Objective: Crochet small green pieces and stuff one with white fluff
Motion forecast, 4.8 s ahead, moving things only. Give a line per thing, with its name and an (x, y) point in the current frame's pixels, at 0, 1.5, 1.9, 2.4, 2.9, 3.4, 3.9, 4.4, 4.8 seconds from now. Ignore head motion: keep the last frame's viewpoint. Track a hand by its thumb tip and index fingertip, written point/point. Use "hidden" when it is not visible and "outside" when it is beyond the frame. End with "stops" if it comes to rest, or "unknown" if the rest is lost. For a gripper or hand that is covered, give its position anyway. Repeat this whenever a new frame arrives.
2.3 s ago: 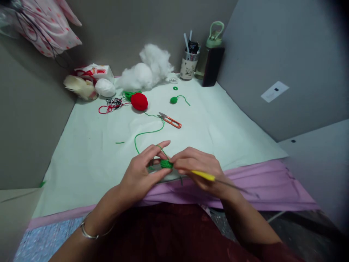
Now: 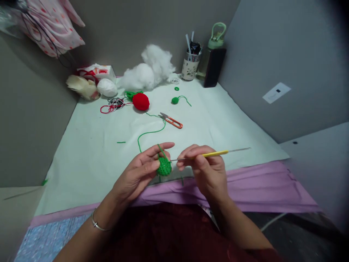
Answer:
yellow-handled crochet hook: (213, 154) (215, 156) (215, 163) (198, 156) (195, 153) (205, 156) (205, 173) (195, 159) (193, 161)
green crochet piece with white stuffing: (164, 167) (163, 162) (163, 161) (169, 162) (171, 164) (174, 163) (168, 173) (167, 168) (167, 172)
left hand: (161, 160)/(170, 144) (161, 154)/(168, 154) (161, 155)/(168, 154) (173, 168)/(166, 142) (174, 169)/(166, 136) (164, 160)/(172, 143) (170, 163)/(181, 158) (170, 165)/(177, 153) (171, 173)/(178, 159)
right hand: (201, 155)/(191, 156) (192, 155)/(185, 154) (191, 159)/(182, 157) (180, 158)/(175, 155) (165, 155)/(162, 144) (173, 158)/(174, 160) (171, 180)/(170, 182) (170, 169)/(174, 171) (170, 169)/(175, 176)

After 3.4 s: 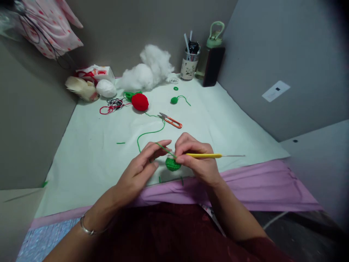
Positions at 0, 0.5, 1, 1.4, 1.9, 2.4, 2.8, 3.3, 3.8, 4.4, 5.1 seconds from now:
yellow-handled crochet hook: (203, 156) (203, 173) (194, 159) (192, 161) (192, 165) (194, 159) (193, 154) (192, 149) (194, 155) (192, 152) (195, 154)
green crochet piece with white stuffing: (173, 164) (167, 173) (166, 169) (166, 173) (164, 171) (167, 169) (166, 161) (165, 159) (164, 157) (174, 163) (176, 174)
long green yarn strand: (139, 138) (142, 139) (142, 140) (141, 140) (141, 140) (140, 142) (141, 141) (141, 139) (143, 139) (144, 137) (125, 137)
left hand: (163, 161)/(171, 144) (169, 164)/(180, 158) (169, 165)/(177, 154) (170, 173)/(177, 159) (172, 172)/(178, 159) (176, 171)/(175, 153) (169, 160)/(167, 147) (168, 164)/(164, 140) (168, 159)/(154, 130) (132, 128)/(138, 117) (157, 130)/(154, 155)
right hand: (172, 159)/(173, 160) (170, 181)/(169, 183) (169, 169)/(173, 172) (169, 170)/(174, 177) (167, 171)/(175, 179) (173, 161)/(177, 171) (170, 151)/(174, 161) (173, 143)/(177, 154) (170, 145)/(171, 153) (176, 149)/(173, 154) (177, 161)/(174, 164)

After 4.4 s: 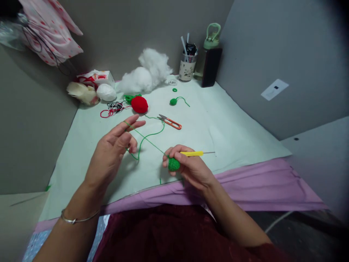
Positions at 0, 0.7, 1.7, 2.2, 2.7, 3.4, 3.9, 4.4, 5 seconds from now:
yellow-handled crochet hook: (190, 154) (192, 156) (195, 168) (196, 171) (202, 165) (203, 152) (208, 158) (208, 145) (216, 163)
green crochet piece with white stuffing: (173, 164) (175, 176) (166, 154) (166, 152) (167, 155) (169, 162) (171, 164) (169, 167) (167, 167)
long green yarn strand: (143, 140) (124, 140) (126, 139) (124, 139) (124, 139) (125, 139) stops
left hand: (131, 131)/(137, 120) (155, 132)/(153, 157) (168, 157)/(156, 130) (170, 156)/(156, 127) (170, 162)/(155, 126) (169, 168)/(171, 137) (172, 170)/(171, 138) (166, 170)/(176, 145) (165, 168)/(176, 148)
right hand: (174, 151)/(173, 156) (175, 162)/(172, 166) (169, 151)/(169, 151) (177, 152)/(170, 149) (181, 154)/(178, 149) (189, 154)/(185, 155) (188, 158)/(180, 158) (197, 152)/(187, 156) (189, 169)/(179, 170)

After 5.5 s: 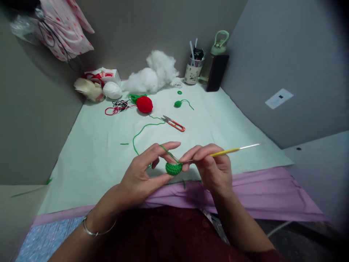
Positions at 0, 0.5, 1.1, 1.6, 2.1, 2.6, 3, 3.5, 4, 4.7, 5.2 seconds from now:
yellow-handled crochet hook: (222, 153) (222, 153) (219, 172) (198, 206) (228, 179) (213, 151) (211, 176) (218, 161) (215, 169) (212, 155) (211, 154)
green crochet piece with white stuffing: (173, 168) (173, 168) (169, 167) (174, 164) (171, 167) (171, 176) (174, 169) (169, 170) (177, 173) (171, 170) (170, 170)
long green yarn strand: (134, 137) (135, 136) (135, 137) (135, 137) (143, 138) stops
left hand: (171, 172)/(180, 145) (169, 172)/(182, 147) (167, 169)/(182, 148) (174, 169)/(168, 140) (174, 175)/(172, 139) (170, 185)/(180, 157) (175, 178)/(174, 144) (170, 176)/(174, 148) (176, 184)/(179, 151) (169, 175)/(178, 148) (167, 174)/(180, 150)
right hand: (205, 157)/(195, 160) (202, 160)/(192, 164) (189, 173)/(178, 174) (177, 176)/(172, 171) (193, 171)/(184, 165) (200, 155)/(194, 160) (184, 167)/(177, 166) (197, 160)/(191, 160) (192, 167)/(186, 167) (193, 160)/(187, 162) (192, 160)/(184, 163)

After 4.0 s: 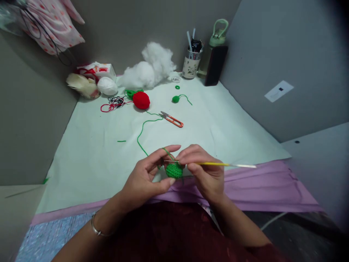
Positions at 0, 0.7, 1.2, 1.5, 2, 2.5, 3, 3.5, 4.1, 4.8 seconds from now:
yellow-handled crochet hook: (213, 164) (209, 150) (208, 149) (208, 150) (200, 170) (198, 200) (195, 198) (223, 187) (212, 154) (206, 152)
green crochet piece with white stuffing: (174, 170) (168, 167) (167, 166) (166, 165) (165, 167) (166, 159) (171, 160) (170, 170) (165, 177) (163, 174)
left hand: (174, 180)/(176, 147) (166, 172)/(175, 144) (164, 170)/(177, 145) (163, 167)/(178, 145) (161, 166)/(179, 148) (166, 163)/(165, 133) (171, 168)/(165, 138) (173, 179)/(173, 142) (167, 188)/(177, 160) (158, 177)/(172, 154)
right hand: (189, 163)/(183, 163) (190, 155)/(183, 158) (189, 156)/(181, 159) (187, 156)/(179, 161) (176, 172)/(168, 175) (173, 168)/(167, 168) (175, 169)/(166, 173) (185, 173)/(177, 168) (194, 160)/(187, 163) (192, 156)/(188, 160)

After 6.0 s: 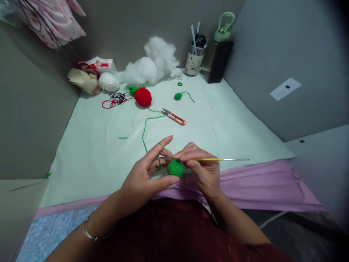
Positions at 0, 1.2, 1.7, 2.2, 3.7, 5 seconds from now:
yellow-handled crochet hook: (208, 159) (207, 147) (209, 191) hidden (206, 149) (206, 161)
green crochet piece with white stuffing: (175, 169) (170, 170) (168, 165) (170, 164) (165, 171) (171, 170)
long green yarn strand: (144, 132) (149, 131) (149, 130) (148, 130) (153, 132) (156, 134)
left hand: (178, 177)/(172, 137) (176, 178)/(184, 148) (174, 170)/(174, 144) (167, 161)/(168, 142) (167, 175)/(174, 152) (176, 181)/(175, 151)
right hand: (187, 160)/(180, 160) (196, 155)/(186, 160) (179, 176)/(172, 174) unknown

